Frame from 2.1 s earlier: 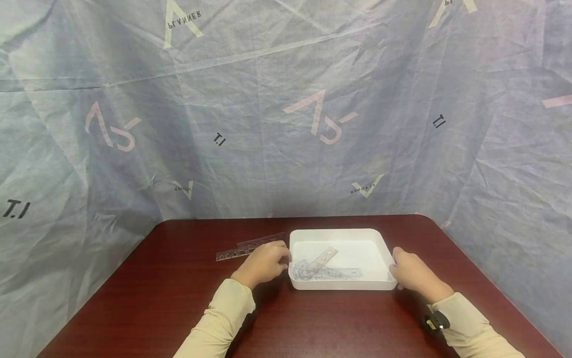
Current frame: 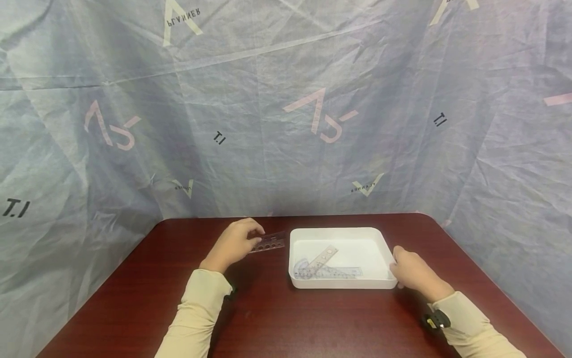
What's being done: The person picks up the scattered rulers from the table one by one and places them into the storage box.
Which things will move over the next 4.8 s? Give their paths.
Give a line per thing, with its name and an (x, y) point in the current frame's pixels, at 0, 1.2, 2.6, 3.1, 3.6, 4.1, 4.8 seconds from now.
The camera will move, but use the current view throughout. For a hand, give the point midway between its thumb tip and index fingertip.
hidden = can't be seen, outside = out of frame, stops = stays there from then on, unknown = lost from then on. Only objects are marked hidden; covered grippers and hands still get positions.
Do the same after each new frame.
clear stencil ruler with shape cutouts: (256, 249) (251, 250) (254, 253) (254, 254) (255, 256) (254, 259) (252, 262)
left hand: (263, 238) (234, 253) (232, 260) (232, 264) (232, 266) stops

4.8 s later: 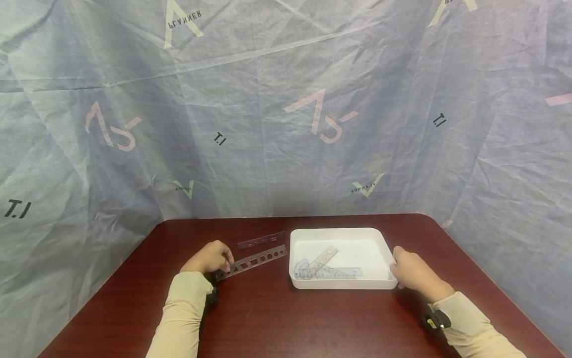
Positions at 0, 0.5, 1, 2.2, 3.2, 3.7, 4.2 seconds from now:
clear stencil ruler with shape cutouts: (252, 263) (251, 261) (248, 247) (282, 227) (311, 257) (318, 267) (322, 268)
left hand: (229, 268) (227, 262) (224, 250) (250, 229) (282, 249) (289, 259) (290, 261)

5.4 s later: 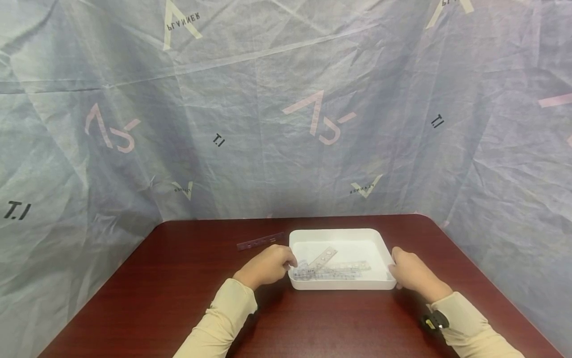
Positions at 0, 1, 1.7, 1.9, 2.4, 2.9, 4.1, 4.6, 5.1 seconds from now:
left hand: (291, 267) (282, 250) (255, 232) (250, 235) (245, 242) (245, 249) (242, 254) stops

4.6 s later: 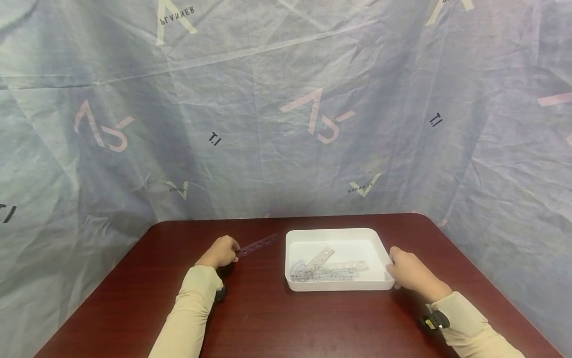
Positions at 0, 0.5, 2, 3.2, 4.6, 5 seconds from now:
translucent purple ruler: (257, 246) (259, 246) (254, 246) (251, 230) (312, 252) (317, 263)
left hand: (238, 256) (238, 256) (236, 249) (232, 234) (280, 246) (284, 255)

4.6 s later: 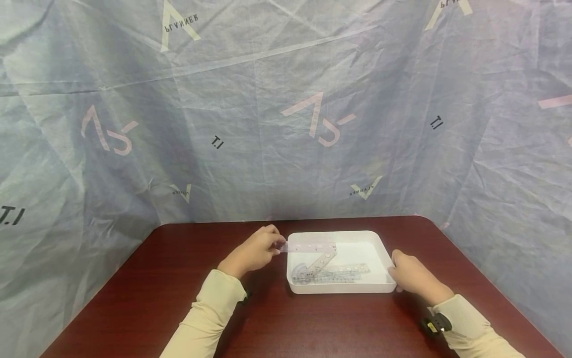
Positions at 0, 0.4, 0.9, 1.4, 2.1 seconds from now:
translucent purple ruler: (308, 248) (312, 257) (313, 264) (314, 266) hidden
left hand: (281, 249) (286, 257) (290, 265) (288, 268) unknown

